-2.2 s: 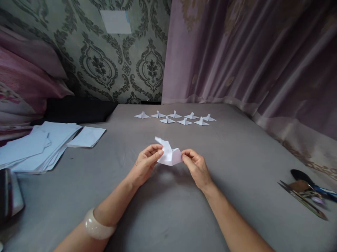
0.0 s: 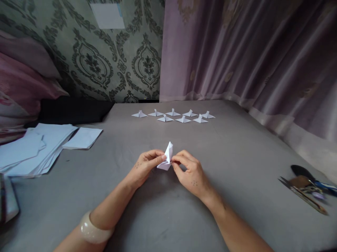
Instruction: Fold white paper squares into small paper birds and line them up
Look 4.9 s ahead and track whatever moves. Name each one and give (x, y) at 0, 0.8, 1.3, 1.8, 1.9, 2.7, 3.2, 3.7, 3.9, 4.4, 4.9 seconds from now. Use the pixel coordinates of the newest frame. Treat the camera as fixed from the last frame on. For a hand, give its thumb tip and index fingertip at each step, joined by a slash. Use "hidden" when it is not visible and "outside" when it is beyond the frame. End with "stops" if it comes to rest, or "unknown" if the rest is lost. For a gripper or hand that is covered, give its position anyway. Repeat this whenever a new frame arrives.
white folded origami paper: (167, 157) (168, 161) (168, 165) (169, 165) (171, 165) (171, 163) (169, 159) (168, 158) (167, 158) (166, 150) (167, 146)
left hand: (166, 157)/(167, 159) (160, 154)/(160, 157) (164, 156)/(163, 159) (167, 159)/(166, 159) (167, 160)/(166, 159) (166, 158)/(166, 160) (170, 160)/(169, 159) (168, 158)/(168, 157) (168, 158)/(168, 157) (160, 151)/(159, 153) (158, 149)/(158, 150)
right hand: (176, 162)/(169, 163) (176, 160)/(175, 155) (172, 163)/(172, 158) (177, 157)/(174, 158) (177, 157)/(175, 158) (177, 157)/(178, 158) (175, 155)/(176, 155) (175, 157)/(177, 156) (175, 157)/(178, 158) (175, 161)/(173, 159) (167, 163)/(165, 160)

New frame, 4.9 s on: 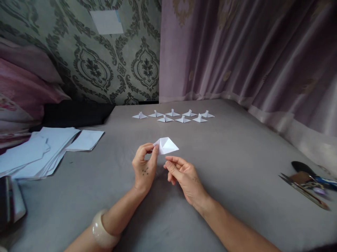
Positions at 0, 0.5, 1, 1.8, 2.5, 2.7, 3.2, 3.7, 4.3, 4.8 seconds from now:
white folded origami paper: (166, 146) (174, 150) (174, 148) (177, 153) (175, 151) (174, 150) (172, 147) (176, 150) (176, 154) (174, 155)
left hand: (158, 149)/(158, 149) (166, 152)/(166, 153) (165, 153)/(165, 153) (169, 158)/(170, 155) (170, 159)/(171, 157) (170, 158)/(170, 156) (169, 154)/(168, 154) (171, 156)/(169, 156) (171, 158)/(170, 157) (170, 160)/(171, 158)
right hand: (167, 162)/(165, 159) (175, 155)/(172, 157) (177, 153)/(177, 154) (173, 158)/(175, 155) (178, 152)/(177, 156) (178, 153)/(177, 155) (174, 158)/(170, 154) (189, 146)/(185, 147) (184, 150)/(183, 151) (180, 153)/(180, 152)

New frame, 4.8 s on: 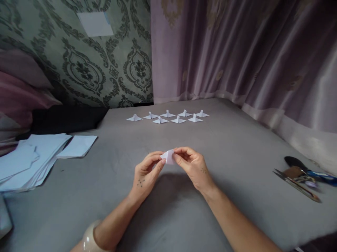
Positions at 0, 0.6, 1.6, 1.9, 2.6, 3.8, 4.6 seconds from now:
white folded origami paper: (168, 157) (168, 161) (165, 165) (166, 165) (166, 156) stops
right hand: (174, 155)/(174, 154) (173, 160)/(172, 154) (167, 158)/(166, 159) (167, 159)/(168, 160) (168, 159)/(171, 150) (171, 160)/(168, 160) (167, 162)/(169, 162)

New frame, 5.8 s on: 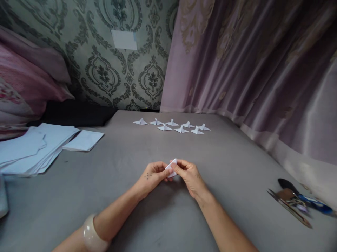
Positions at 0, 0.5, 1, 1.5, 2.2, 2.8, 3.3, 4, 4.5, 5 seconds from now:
white folded origami paper: (172, 168) (172, 171) (169, 168) (167, 165) (164, 166) (165, 165) (165, 162) (165, 163) (166, 162) (167, 158)
left hand: (175, 169)/(173, 174) (175, 172)/(172, 177) (175, 174)/(170, 176) (169, 170)/(167, 170) (159, 167)/(166, 163) (161, 160)/(163, 162) (162, 158)/(162, 161) (162, 159)/(165, 161) (169, 170)/(166, 166) (164, 164)/(163, 169)

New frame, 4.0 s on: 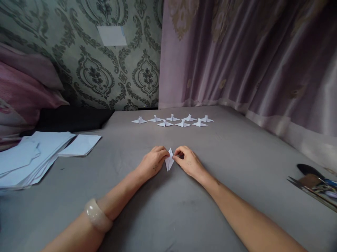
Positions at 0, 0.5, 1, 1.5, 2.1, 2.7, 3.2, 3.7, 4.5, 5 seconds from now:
white folded origami paper: (170, 160) (170, 159) (171, 155) (175, 155) (175, 167) stops
left hand: (166, 156)/(169, 158) (174, 167)/(171, 163) (168, 161)/(167, 167) (173, 156)/(174, 156) (173, 163)/(170, 169) (170, 171)/(174, 166) (170, 164)/(171, 168) (170, 163)/(169, 167) (170, 164)/(169, 168) (171, 164)/(174, 161)
right hand: (174, 157)/(174, 156) (183, 162)/(172, 162) (183, 158)/(176, 156) (177, 154)/(176, 159) (178, 161)/(176, 161) (182, 168)/(175, 166) (180, 161)/(176, 164) (179, 161)/(178, 163) stops

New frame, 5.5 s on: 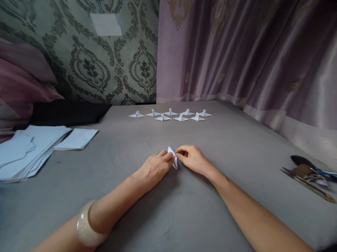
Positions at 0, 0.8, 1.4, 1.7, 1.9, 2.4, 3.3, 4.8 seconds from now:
white folded origami paper: (173, 157) (173, 157) (172, 147) (170, 140) (171, 141) (176, 146) (171, 149) (173, 155)
left hand: (168, 164)/(174, 161) (168, 167)/(175, 165) (169, 147)/(167, 148) (170, 148)/(167, 148) (170, 150)/(169, 150) (173, 149)/(170, 146) (172, 148)/(169, 149) (178, 154)/(176, 155)
right hand: (178, 155)/(175, 156) (176, 155)/(175, 156) (182, 143)/(180, 142) (178, 145)/(177, 143) (176, 146)/(176, 145) (177, 146)/(172, 145) (173, 153)/(170, 150) (175, 146)/(176, 152)

